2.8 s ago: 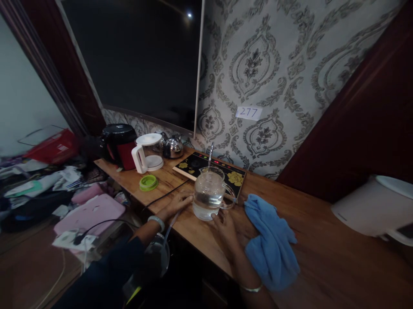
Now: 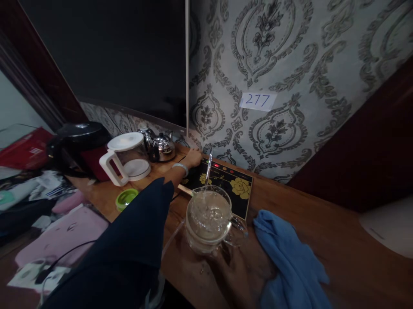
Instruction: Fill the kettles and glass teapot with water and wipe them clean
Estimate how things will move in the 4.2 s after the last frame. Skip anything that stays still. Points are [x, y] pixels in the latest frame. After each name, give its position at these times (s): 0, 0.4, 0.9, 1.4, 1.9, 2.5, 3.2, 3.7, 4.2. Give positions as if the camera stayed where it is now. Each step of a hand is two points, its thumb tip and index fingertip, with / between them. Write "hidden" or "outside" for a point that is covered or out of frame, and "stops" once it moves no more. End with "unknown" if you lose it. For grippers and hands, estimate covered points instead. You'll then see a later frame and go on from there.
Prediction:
clear glass teapot with handle: [208, 221] [207, 219] [205, 215] [206, 214] [213, 222] [218, 224] stops
round green lid: [127, 199] [127, 199] [127, 199] [127, 199] [127, 199] [127, 199] [130, 203] [134, 195] hidden
blue cloth: [292, 262] [292, 262] [292, 262] [292, 262] [292, 262] [294, 274] [286, 284] outside hidden
left hand: [200, 158]/[201, 161] [199, 160]/[203, 160] [182, 177]/[187, 169] [203, 245]/[197, 198] [213, 257]/[203, 206] [211, 256]/[202, 214] [141, 206]/[137, 193] [142, 198]/[134, 192] unknown

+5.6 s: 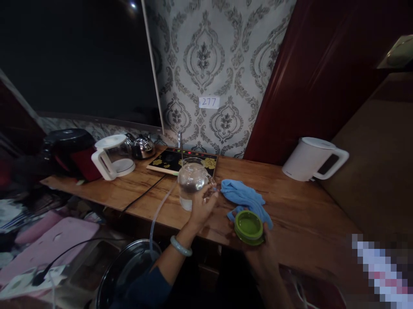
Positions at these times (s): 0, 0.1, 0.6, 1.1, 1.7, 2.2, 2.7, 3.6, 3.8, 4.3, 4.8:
clear glass teapot with handle: [193, 184] [192, 184] [192, 187] [191, 186] [190, 187] [190, 188] [190, 187] [189, 188] [190, 189] [193, 194] [195, 194]
round green lid: [248, 227] [247, 227] [243, 189] [191, 162] [185, 165] [185, 167] [185, 165] [184, 171] [186, 171] [191, 170] [195, 170]
blue cloth: [246, 202] [246, 202] [246, 202] [246, 202] [246, 202] [246, 202] [246, 202] [246, 202] [246, 202] [246, 202] [238, 208]
left hand: [218, 192]/[217, 187] [215, 193]/[215, 191] [196, 194]/[199, 209] [195, 196]/[200, 211] [195, 197]/[200, 213] [195, 197]/[200, 213] [194, 197]/[200, 213] [194, 197]/[199, 214] [194, 197]/[199, 214] [176, 191]/[180, 209] [171, 184]/[176, 202]
right hand: [263, 219]/[246, 212] [262, 218]/[246, 210] [251, 184]/[242, 172] [184, 169]/[183, 150] [179, 177]/[176, 157] [182, 181]/[176, 158] [178, 169]/[176, 163] [176, 180]/[175, 164] [177, 178]/[175, 164] [187, 168]/[187, 161] [235, 195]/[236, 182]

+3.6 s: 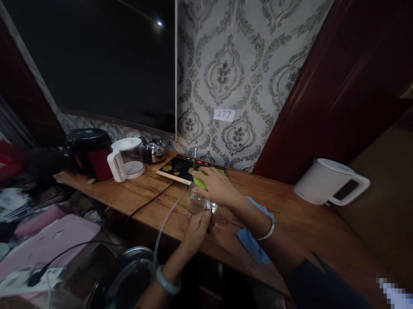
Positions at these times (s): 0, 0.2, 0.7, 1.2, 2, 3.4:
clear glass teapot with handle: [203, 199] [203, 200] [207, 206] [209, 206] [209, 205] [212, 199]
round green lid: [201, 181] [202, 182] [207, 181] [212, 182] [211, 182] [215, 182]
blue cloth: [254, 233] [254, 233] [254, 233] [253, 227] [230, 198] [215, 238]
left hand: [211, 211]/[213, 229] [211, 211]/[213, 229] [192, 201]/[193, 221] [188, 194]/[189, 213] [189, 193]/[190, 212] [187, 229]/[183, 205]
right hand: [192, 190]/[190, 173] [192, 188]/[191, 173] [203, 178]/[202, 171] [247, 211]/[248, 197] [236, 190]/[228, 182] [215, 259]/[209, 237]

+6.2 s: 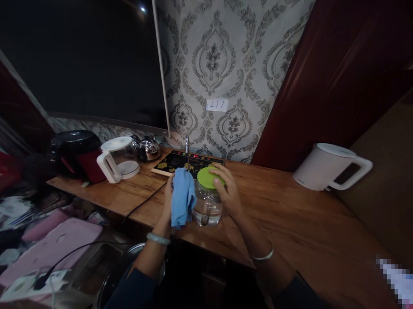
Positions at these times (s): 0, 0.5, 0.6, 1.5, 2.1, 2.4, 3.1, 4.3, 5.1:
blue cloth: [183, 196] [196, 203] [196, 206] [189, 234] [194, 204] [192, 207] [189, 212] [248, 274] [250, 206]
left hand: [183, 180]/[180, 173] [196, 194]/[186, 175] [194, 199]/[184, 180] [181, 220]/[175, 205] [193, 191]/[192, 180] unknown
right hand: [215, 177]/[208, 172] [218, 177]/[210, 173] [218, 177]/[210, 173] [218, 178]/[210, 173] [218, 178]/[210, 173] [218, 178]/[209, 173] [219, 177]/[210, 174] [257, 266]/[245, 233] [246, 212]/[258, 194]

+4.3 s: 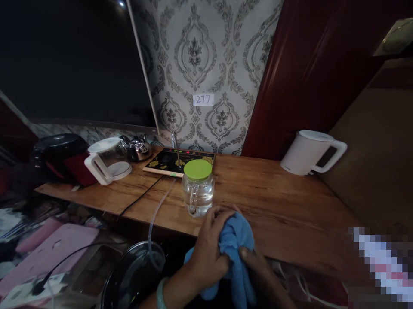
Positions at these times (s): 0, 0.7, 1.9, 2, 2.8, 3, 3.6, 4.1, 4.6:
blue cloth: [232, 253] [233, 193] [218, 203] [218, 209] [215, 182] [215, 198] [224, 219] [216, 203] [207, 250]
left hand: [230, 249]/[236, 212] [194, 197]/[196, 198] [179, 191]/[174, 207] [179, 191]/[174, 207] [179, 191]/[176, 204] [180, 191]/[176, 205] [179, 192]/[176, 207] [188, 197]/[188, 211] [178, 228]/[175, 206]
right hand: [240, 245]/[232, 219] [229, 199]/[239, 181] [217, 188]/[216, 181] [218, 193]/[216, 187] [210, 165]/[204, 170] [214, 176]/[208, 178] [231, 200]/[225, 202] [211, 210]/[216, 193] [204, 245]/[206, 220]

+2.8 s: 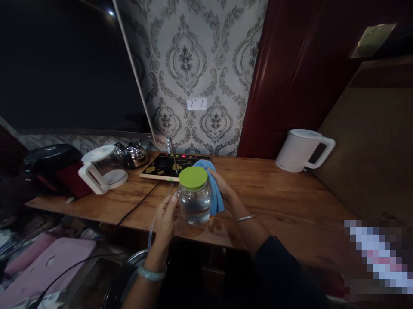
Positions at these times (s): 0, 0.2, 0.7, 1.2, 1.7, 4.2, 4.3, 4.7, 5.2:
clear glass teapot with handle: [195, 200] [195, 201] [195, 201] [196, 199] [196, 199] [203, 200] [203, 201] [204, 199] [204, 197]
round green lid: [193, 177] [193, 177] [193, 177] [196, 176] [196, 177] [203, 177] stops
blue cloth: [212, 185] [214, 201] [223, 221] [215, 206] [208, 254] hidden hidden [185, 220] [192, 221]
left hand: [177, 196]/[175, 210] [178, 197]/[175, 211] [177, 197]/[175, 213] [186, 202]/[187, 215] [178, 233]/[173, 212] unknown
right hand: [207, 168]/[201, 173] [211, 179]/[206, 181] [229, 202]/[224, 204] [210, 213]/[213, 196] [205, 249]/[205, 224] [221, 176]/[209, 173] stops

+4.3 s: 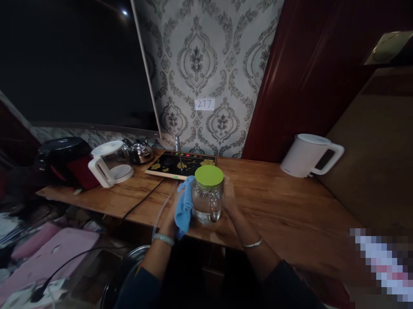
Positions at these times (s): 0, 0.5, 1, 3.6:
right hand: [227, 176]/[215, 172] [227, 176]/[215, 172] [227, 175]/[214, 172] [222, 203]/[226, 180]

